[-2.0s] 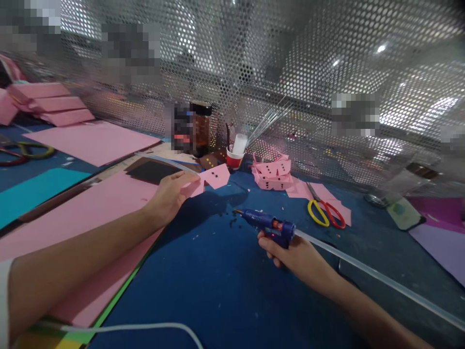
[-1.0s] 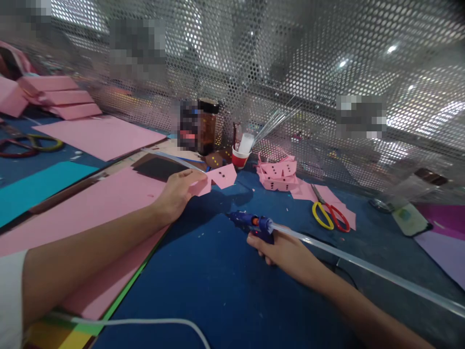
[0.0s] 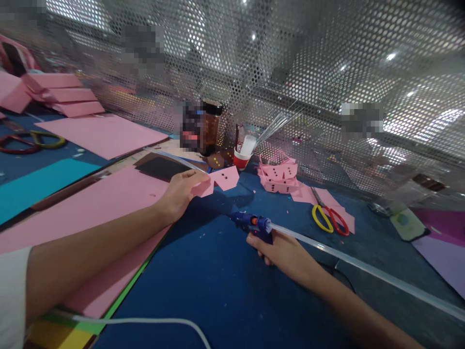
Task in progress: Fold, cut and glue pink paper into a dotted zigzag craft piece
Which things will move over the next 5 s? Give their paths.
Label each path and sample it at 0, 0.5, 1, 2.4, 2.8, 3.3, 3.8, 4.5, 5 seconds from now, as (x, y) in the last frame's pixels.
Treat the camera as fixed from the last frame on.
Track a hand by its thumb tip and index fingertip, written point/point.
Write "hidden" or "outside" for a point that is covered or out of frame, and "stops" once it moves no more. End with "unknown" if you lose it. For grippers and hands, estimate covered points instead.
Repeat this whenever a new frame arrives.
pink zigzag paper strip with black dots: (219, 184) (221, 187) (233, 205) (234, 208) (234, 207) (234, 208) (234, 207) (236, 211) (236, 213)
blue hot glue gun: (254, 225) (276, 233) (288, 249) (282, 251) stops
right hand: (249, 235)/(250, 239) (262, 244)/(262, 245) (273, 254)/(272, 255) stops

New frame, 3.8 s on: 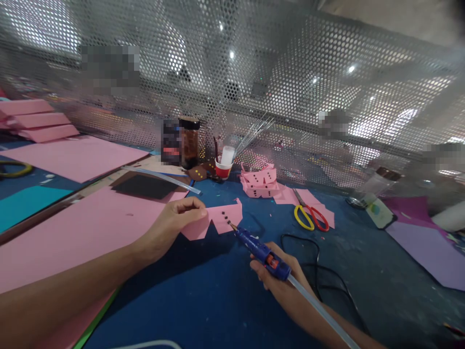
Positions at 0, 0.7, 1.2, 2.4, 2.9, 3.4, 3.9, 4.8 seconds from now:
pink zigzag paper strip with black dots: (213, 217) (215, 220) (215, 223) (214, 217) (214, 218) (214, 219) (218, 219) (233, 233)
blue hot glue gun: (264, 255) (266, 256) (265, 256) (265, 255) (263, 255) (264, 255) (280, 239) (283, 237)
left hand: (208, 211)/(203, 218) (211, 213)/(205, 220) (210, 215)/(205, 223) (209, 210)/(203, 218) (210, 212)/(204, 219) (210, 212)/(204, 219) (214, 215)/(210, 220) (219, 226)/(223, 228)
right hand: (252, 260)/(255, 263) (253, 260)/(253, 261) (252, 262)/(253, 261) (253, 262)/(254, 263) (253, 262)/(255, 265) (253, 262)/(254, 263) (265, 246)/(260, 243) (268, 247)/(260, 237)

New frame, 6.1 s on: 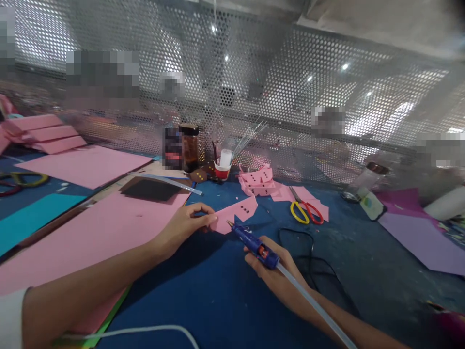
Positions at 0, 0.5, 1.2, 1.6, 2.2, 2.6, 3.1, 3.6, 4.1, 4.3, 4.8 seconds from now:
blue hot glue gun: (256, 246) (251, 243) (247, 243) (247, 243) (247, 243) (247, 244) (247, 244) (248, 242) (248, 243) (249, 243) (259, 235)
right hand: (248, 255)/(250, 258) (246, 250)/(253, 256) (243, 249)/(250, 254) (245, 249)/(250, 255) (245, 249)/(251, 255) (244, 249)/(252, 255) (246, 250)/(254, 257) (247, 250)/(256, 258) (245, 248)/(255, 256) (245, 247)/(257, 256) (246, 245)/(246, 246)

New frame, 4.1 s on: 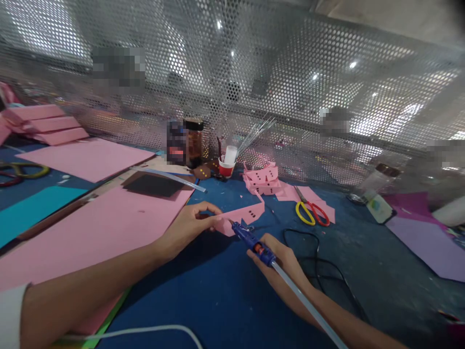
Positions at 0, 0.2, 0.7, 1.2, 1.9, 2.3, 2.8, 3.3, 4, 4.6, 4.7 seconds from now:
pink zigzag paper strip with black dots: (240, 216) (240, 216) (234, 206) (219, 188) (216, 187) (218, 188) (218, 189) (218, 188) (219, 189) (232, 204) (233, 204)
blue hot glue gun: (254, 243) (255, 243) (265, 236) (265, 226) (249, 226) (252, 227) (251, 233) (250, 232) (254, 230) (258, 227) (258, 227)
left hand: (224, 217)/(222, 219) (223, 217)/(221, 218) (218, 210)/(217, 210) (205, 195)/(204, 195) (204, 195)/(203, 195) (205, 194)/(203, 195) (205, 194)/(203, 196) (205, 195)/(203, 196) (205, 195)/(204, 196) (217, 206)/(216, 207) (218, 207)/(217, 208)
right hand: (250, 249)/(261, 258) (250, 248)/(263, 258) (252, 246)/(251, 246) (255, 237)/(255, 239) (245, 236)/(247, 236) (248, 238)/(250, 240) (250, 244)/(252, 248) (249, 243)/(252, 249) (249, 242)/(252, 245) (248, 238)/(250, 236) (247, 237)/(250, 237)

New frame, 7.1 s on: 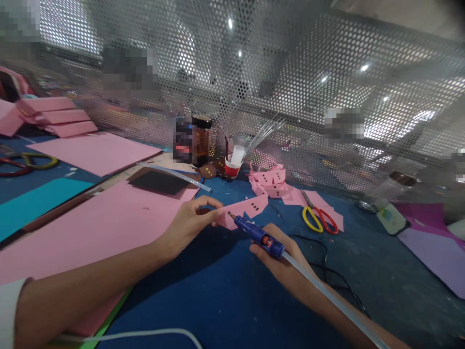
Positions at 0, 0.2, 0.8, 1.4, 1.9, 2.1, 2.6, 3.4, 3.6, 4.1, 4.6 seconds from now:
pink zigzag paper strip with black dots: (242, 209) (242, 209) (243, 211) (243, 211) (237, 205) (229, 195) (227, 194) (234, 203) (239, 209) stops
left hand: (230, 211)/(226, 215) (228, 211)/(225, 214) (229, 211)/(226, 214) (229, 211)/(226, 215) (222, 205)/(221, 206) (215, 198)/(215, 197) (214, 196)/(214, 197) (219, 202)/(218, 203) (222, 207)/(220, 208) stops

